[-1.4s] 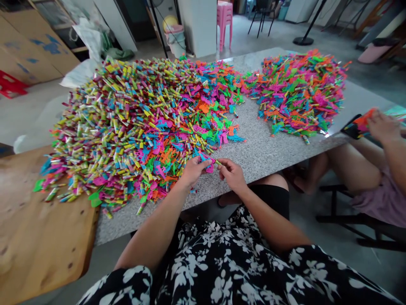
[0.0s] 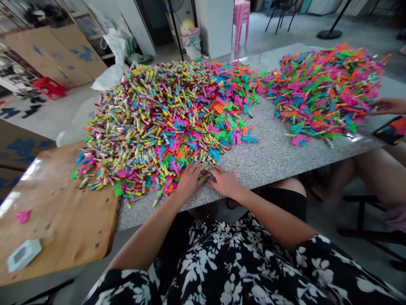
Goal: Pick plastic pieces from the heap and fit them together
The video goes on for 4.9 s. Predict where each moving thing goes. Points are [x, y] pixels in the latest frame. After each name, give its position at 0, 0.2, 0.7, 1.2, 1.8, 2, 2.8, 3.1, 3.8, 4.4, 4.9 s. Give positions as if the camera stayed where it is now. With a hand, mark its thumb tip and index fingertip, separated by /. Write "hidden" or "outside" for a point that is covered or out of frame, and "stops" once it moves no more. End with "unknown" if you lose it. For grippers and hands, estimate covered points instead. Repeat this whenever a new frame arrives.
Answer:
blue plastic toy gun: [215, 155] [215, 155] hidden hidden [225, 168] [225, 168] [230, 172] [277, 124] hidden hidden hidden
yellow candy tube: hidden hidden [215, 177] [230, 169] [230, 159] [230, 159] [236, 164] hidden hidden hidden hidden
left hand: [205, 178]/[205, 167] [204, 166]/[206, 156] [216, 157]/[219, 147] [218, 146]/[214, 143] [227, 167]/[225, 168] [229, 169]/[225, 171] [235, 167]/[230, 170] [230, 140]/[229, 130] [231, 131]/[230, 121] [189, 140]/[183, 136] unknown
right hand: [209, 181]/[207, 173] [207, 179]/[207, 173] [218, 180]/[220, 177] [228, 172]/[231, 173] [231, 157]/[229, 156] [231, 159]/[228, 157] [238, 168]/[232, 163] [282, 133]/[282, 127] [253, 152]/[249, 151] [213, 163]/[211, 160] [213, 159]/[216, 162]

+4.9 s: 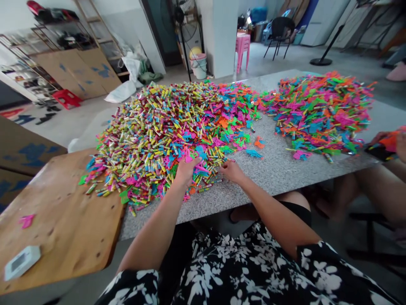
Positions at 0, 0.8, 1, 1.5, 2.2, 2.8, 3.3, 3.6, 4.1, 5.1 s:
blue plastic toy gun: [203, 149] [212, 156] [214, 156] [218, 163] hidden hidden hidden hidden hidden hidden
green plastic toy gun: hidden hidden hidden hidden [217, 160] [220, 164] [219, 164] [222, 161] [223, 160] [263, 142]
pink plastic toy gun: [190, 151] [199, 158] [200, 158] [203, 160] [198, 161] [200, 164] [199, 164] [201, 162] stops
right hand: [218, 169]/[221, 172] [222, 162]/[222, 160] [224, 163]/[223, 161] [225, 167]/[224, 164] [267, 144]/[266, 140] [229, 167]/[229, 163] [227, 166]/[227, 167] [227, 166]/[230, 167] [226, 169]/[230, 167] [263, 149]/[264, 149]

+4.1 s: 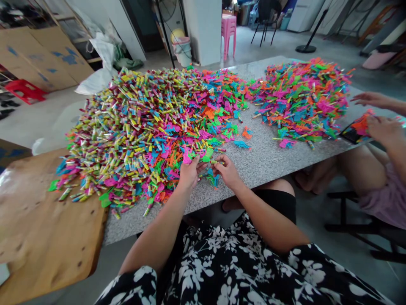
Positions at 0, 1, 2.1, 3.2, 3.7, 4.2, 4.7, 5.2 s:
green plastic toy gun: [207, 155] [249, 134] [267, 131] stops
pink plastic toy gun: [187, 158] [184, 157] [193, 159] [198, 160] [199, 160] [199, 160] [205, 167] hidden
left hand: [202, 154]/[199, 155] [194, 155]/[196, 159] [200, 156]/[197, 158] [204, 154]/[200, 156] [203, 155]/[199, 157] [204, 155]/[200, 157] [206, 158]/[204, 160] [215, 176]/[203, 172]
right hand: [213, 163]/[217, 161] [249, 141]/[251, 140] [210, 164]/[212, 162] [216, 159]/[212, 160] [216, 161]/[213, 160] [218, 161]/[215, 161] [211, 171]/[207, 170] [255, 128]/[252, 128]

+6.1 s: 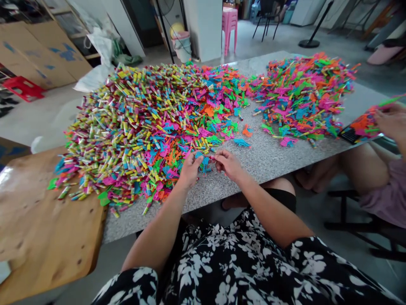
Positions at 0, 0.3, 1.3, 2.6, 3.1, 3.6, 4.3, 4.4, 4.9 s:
orange and blue plastic toy gun: [246, 131] [246, 131] [246, 131] [246, 131] [246, 131] [246, 131] [243, 130] [243, 129] [215, 151]
blue plastic toy gun with orange tip: [241, 142] [241, 142] [241, 142] [241, 142] [241, 142] [241, 142] [241, 142] [236, 139] [233, 143]
left hand: [204, 156]/[202, 154] [204, 153]/[203, 154] [217, 162]/[216, 160] [213, 175]/[216, 172] [210, 174]/[214, 170] [211, 177]/[214, 172] [195, 183]/[193, 179] [192, 184]/[189, 181] [196, 178]/[195, 176]

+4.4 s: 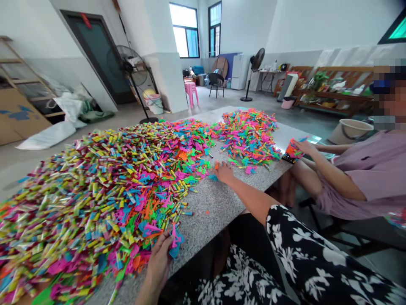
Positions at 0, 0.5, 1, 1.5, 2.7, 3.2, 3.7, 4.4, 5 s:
pink and blue plastic toy gun: [175, 240] [179, 233] [173, 228] hidden [175, 216] hidden hidden hidden hidden
striped candy tube: hidden hidden hidden [179, 213] [186, 218] hidden hidden hidden hidden
orange and blue plastic toy gun: [217, 167] [197, 193] [197, 194] [197, 195] [197, 195] [197, 195] [193, 194] [176, 207] [177, 208]
pink and blue candy tube: hidden hidden hidden hidden hidden hidden hidden [199, 181] [190, 205]
blue plastic toy gun with orange tip: [213, 177] [210, 182] [205, 191] [197, 208] stops
left hand: [177, 236]/[173, 233] [180, 228]/[180, 225] [176, 222]/[176, 222] unknown
right hand: [214, 172]/[218, 165] [196, 198]/[199, 193] [190, 198]/[191, 193] [180, 212]/[181, 213] [187, 222]/[189, 219] [233, 166]/[233, 165] [212, 175]/[210, 172] [200, 182]/[202, 180] [192, 210]/[190, 206]

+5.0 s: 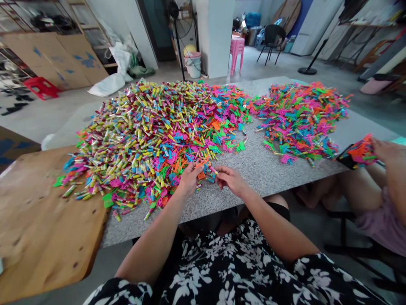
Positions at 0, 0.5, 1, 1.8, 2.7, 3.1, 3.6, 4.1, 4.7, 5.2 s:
orange and blue plastic toy gun: [204, 169] [209, 171] [210, 173] [213, 174] [259, 144] hidden hidden hidden hidden hidden
blue plastic toy gun with orange tip: [226, 174] [226, 174] [226, 174] [226, 174] [226, 174] [223, 175] [213, 170] [198, 164] [203, 166] [257, 136]
yellow candy tube: hidden hidden hidden hidden hidden hidden hidden [211, 170] [210, 173] [258, 145]
left hand: [205, 166]/[200, 167] [207, 164]/[209, 172] [211, 167]/[208, 167] [213, 169]/[209, 168] [210, 171]/[209, 168] [226, 182]/[222, 173] [211, 179]/[213, 177] [203, 165]/[199, 164] [205, 164]/[202, 164] [212, 170]/[208, 168]
right hand: [216, 175]/[213, 172] [213, 173]/[213, 175] [220, 172]/[219, 172] [222, 175]/[218, 176] [259, 153]/[258, 156] [219, 166]/[215, 166] [207, 168]/[208, 169] [212, 173]/[213, 172] [211, 176]/[208, 177] [256, 145]/[255, 148]

